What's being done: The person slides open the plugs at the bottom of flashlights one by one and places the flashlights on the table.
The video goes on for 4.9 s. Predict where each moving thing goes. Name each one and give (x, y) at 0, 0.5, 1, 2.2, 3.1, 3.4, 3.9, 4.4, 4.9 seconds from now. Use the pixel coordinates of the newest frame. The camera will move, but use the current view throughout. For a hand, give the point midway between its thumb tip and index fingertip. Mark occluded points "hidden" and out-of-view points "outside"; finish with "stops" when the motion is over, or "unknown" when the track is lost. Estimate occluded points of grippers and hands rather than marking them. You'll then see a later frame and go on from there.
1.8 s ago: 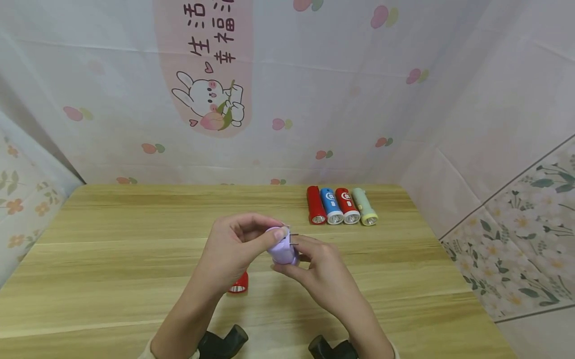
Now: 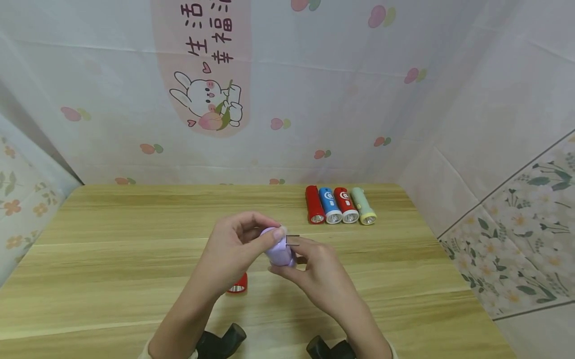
purple flashlight: (279, 249) (275, 246) (269, 250) (270, 260) (268, 263) (268, 265) stops
left hand: (285, 231) (284, 235) (276, 222) (279, 237) (270, 253) (271, 254) (271, 254) (268, 255) (266, 254)
right hand: (274, 260) (269, 258) (264, 262) (269, 267) (268, 272) (270, 275) stops

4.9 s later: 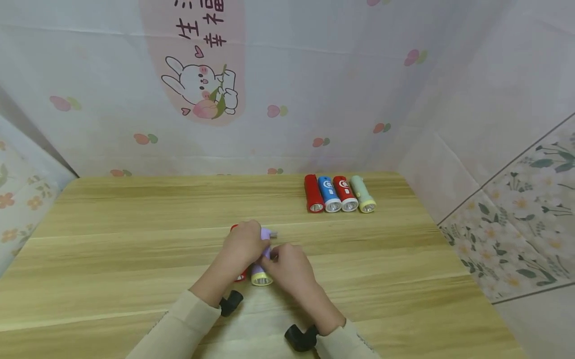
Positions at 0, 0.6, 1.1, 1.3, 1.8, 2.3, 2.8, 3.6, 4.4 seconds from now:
left hand: (265, 244) (265, 245) (264, 243) (265, 243) (267, 237) (261, 205) (279, 193) (304, 189) (310, 190)
right hand: (270, 266) (271, 266) (271, 266) (270, 265) (274, 257) (299, 245) (307, 231) (313, 202) (312, 199)

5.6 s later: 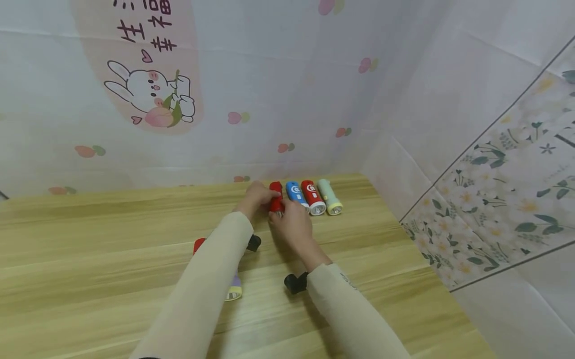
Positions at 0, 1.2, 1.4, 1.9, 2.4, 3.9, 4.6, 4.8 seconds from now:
plain red flashlight: (277, 198) (274, 201) (272, 200) (265, 203) (261, 208) (245, 230) stops
left hand: (275, 195) (277, 191) (274, 189) (268, 190) (266, 193) (250, 216) stops
right hand: (278, 210) (277, 208) (275, 207) (269, 208) (264, 212) (244, 234) (240, 238) (240, 239)

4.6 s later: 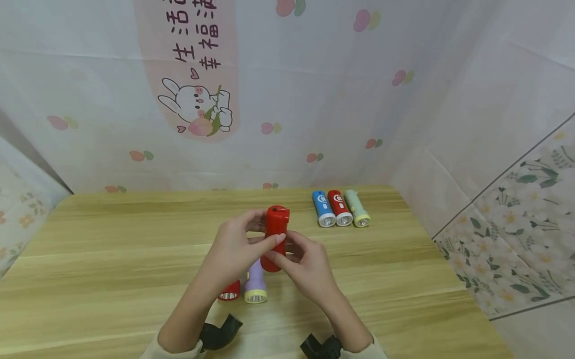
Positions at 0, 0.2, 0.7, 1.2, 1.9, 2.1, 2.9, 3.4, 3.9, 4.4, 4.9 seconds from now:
plain red flashlight: (274, 239) (275, 239) (273, 246) (276, 246) (274, 248) (275, 247) (277, 249) stops
right hand: (270, 243) (270, 243) (269, 252) (270, 254) (269, 257) (269, 258) (272, 261) stops

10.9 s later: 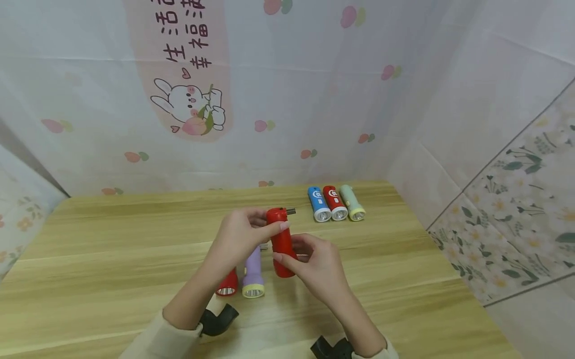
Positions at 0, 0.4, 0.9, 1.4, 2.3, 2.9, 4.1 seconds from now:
plain red flashlight: (281, 243) (282, 251) (282, 258) (282, 266) stops
left hand: (284, 223) (286, 235) (284, 246) (283, 256) (282, 257) (282, 256) (286, 251)
right hand: (281, 249) (282, 257) (281, 263) (281, 273) (281, 281) (282, 280) (283, 272)

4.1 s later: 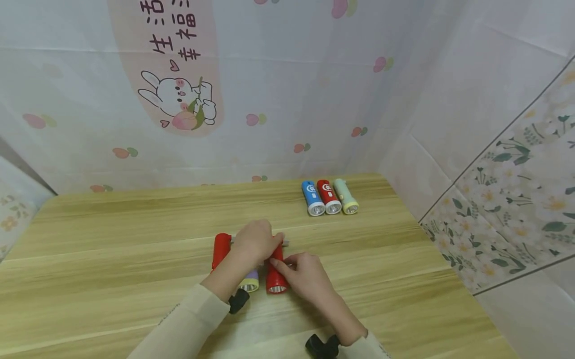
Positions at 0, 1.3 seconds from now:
left hand: (280, 246) (304, 203)
right hand: (277, 267) (309, 224)

